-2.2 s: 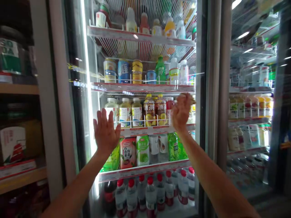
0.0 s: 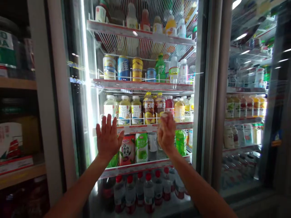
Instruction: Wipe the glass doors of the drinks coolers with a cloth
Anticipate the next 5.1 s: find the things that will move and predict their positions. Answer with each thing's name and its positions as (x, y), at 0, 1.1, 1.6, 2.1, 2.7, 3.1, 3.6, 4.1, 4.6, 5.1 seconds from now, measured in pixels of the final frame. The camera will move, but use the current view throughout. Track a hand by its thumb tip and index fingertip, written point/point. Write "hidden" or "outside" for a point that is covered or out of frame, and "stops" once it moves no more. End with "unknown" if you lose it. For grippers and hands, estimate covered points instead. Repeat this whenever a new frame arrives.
small beige cloth: (165, 118) (189, 112) (192, 88) (191, 80) (126, 88) (93, 82) (73, 102) (136, 96) (169, 111) (170, 141)
right hand: (163, 128)/(164, 117) (179, 119)/(184, 109) (179, 93)/(184, 81) (182, 84)/(186, 73) (137, 92)/(129, 79) (107, 89)/(94, 75) (84, 102)/(68, 96) (132, 115)/(125, 103) (168, 124)/(163, 114) (177, 138)/(172, 129)

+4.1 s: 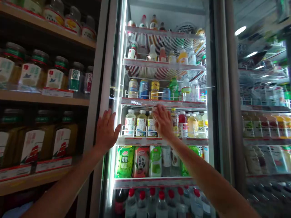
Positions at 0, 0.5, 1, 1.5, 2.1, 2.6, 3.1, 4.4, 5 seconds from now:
small beige cloth: (157, 113) (184, 127) (186, 156) (185, 131) (135, 164) (120, 143) (145, 146) (217, 146) (175, 138)
left hand: (121, 125)/(116, 113) (155, 142)/(156, 130) (168, 153)/(169, 141) (156, 157)/(157, 145) (123, 157)/(121, 145) (105, 161)/(101, 148) (122, 162)/(120, 149) (176, 158)/(177, 145) (157, 141)/(157, 129)
right hand: (153, 128)/(148, 119) (183, 139)/(179, 130) (193, 153)/(188, 144) (179, 146)/(179, 136) (143, 161)/(133, 153) (122, 159)/(113, 150) (148, 161)/(141, 152) (212, 153)/(217, 143) (184, 139)/(182, 129)

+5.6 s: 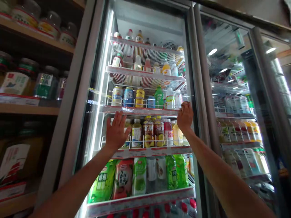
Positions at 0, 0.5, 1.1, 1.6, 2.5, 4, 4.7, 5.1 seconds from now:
small beige cloth: (184, 107) (165, 104) (141, 100) (162, 102) (162, 129) (140, 138) (91, 148) (86, 163)
left hand: (130, 126)/(128, 114) (119, 111)/(116, 101) (107, 113)/(102, 101) (117, 119)/(114, 106) (137, 131)/(135, 118) (122, 145)/(120, 131) (80, 152)/(73, 136) (72, 164)/(64, 147)

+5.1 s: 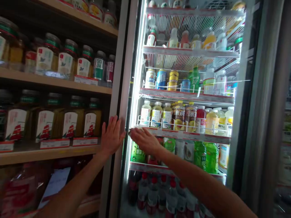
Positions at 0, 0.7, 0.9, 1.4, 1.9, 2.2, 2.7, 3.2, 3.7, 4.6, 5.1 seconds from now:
small beige cloth: (134, 132) (167, 145) (188, 130) (194, 158) (236, 147) (234, 157) (211, 147) (175, 167) (161, 141) (130, 174) (166, 156)
left hand: (125, 131)/(120, 117) (156, 144)/(156, 131) (163, 147)/(163, 133) (184, 159)/(185, 144) (196, 165)/(196, 151) (194, 168)/(195, 154) (182, 169)/(183, 155) (158, 170)/(157, 156) (136, 170)/(134, 157) (121, 172)/(119, 158) (142, 174)/(141, 160)
right hand: (140, 138)/(131, 130) (174, 150)/(166, 141) (186, 145)/(183, 134) (200, 161)/(193, 150) (226, 160)/(231, 150) (228, 165)/(234, 156) (205, 162)/(208, 153) (179, 171)/(172, 161) (161, 159)/(155, 149) (135, 177)/(126, 170) (169, 173)/(162, 164)

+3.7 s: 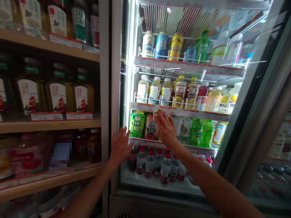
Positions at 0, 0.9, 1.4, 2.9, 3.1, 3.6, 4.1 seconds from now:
small beige cloth: (158, 116) (127, 146) (162, 131) (241, 134) (203, 136) (215, 122) (228, 110)
left hand: (132, 143)/(130, 131) (118, 144)/(114, 132) (138, 146)/(137, 134) (181, 146)/(184, 133) (178, 141)/(180, 129) (167, 132)/(167, 120) (163, 125)/(162, 112)
right hand: (157, 134)/(151, 124) (131, 148)/(122, 143) (164, 146)/(158, 138) (228, 144)/(238, 135) (208, 141)/(210, 131) (205, 132)/(208, 121) (210, 120)/(220, 109)

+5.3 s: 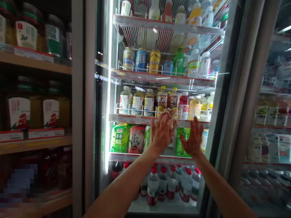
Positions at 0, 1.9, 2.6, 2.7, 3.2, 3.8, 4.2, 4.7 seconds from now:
small beige cloth: (168, 117) (135, 121) (150, 115) (137, 111) (122, 104) (142, 119) (120, 113) (133, 115)
left hand: (174, 129)/(172, 119) (129, 126)/(131, 114) (145, 121)/(148, 110) (142, 118)/(143, 108) (130, 113)/(128, 102) (138, 125)/(140, 114) (131, 123)/(130, 111) (136, 124)/(138, 112)

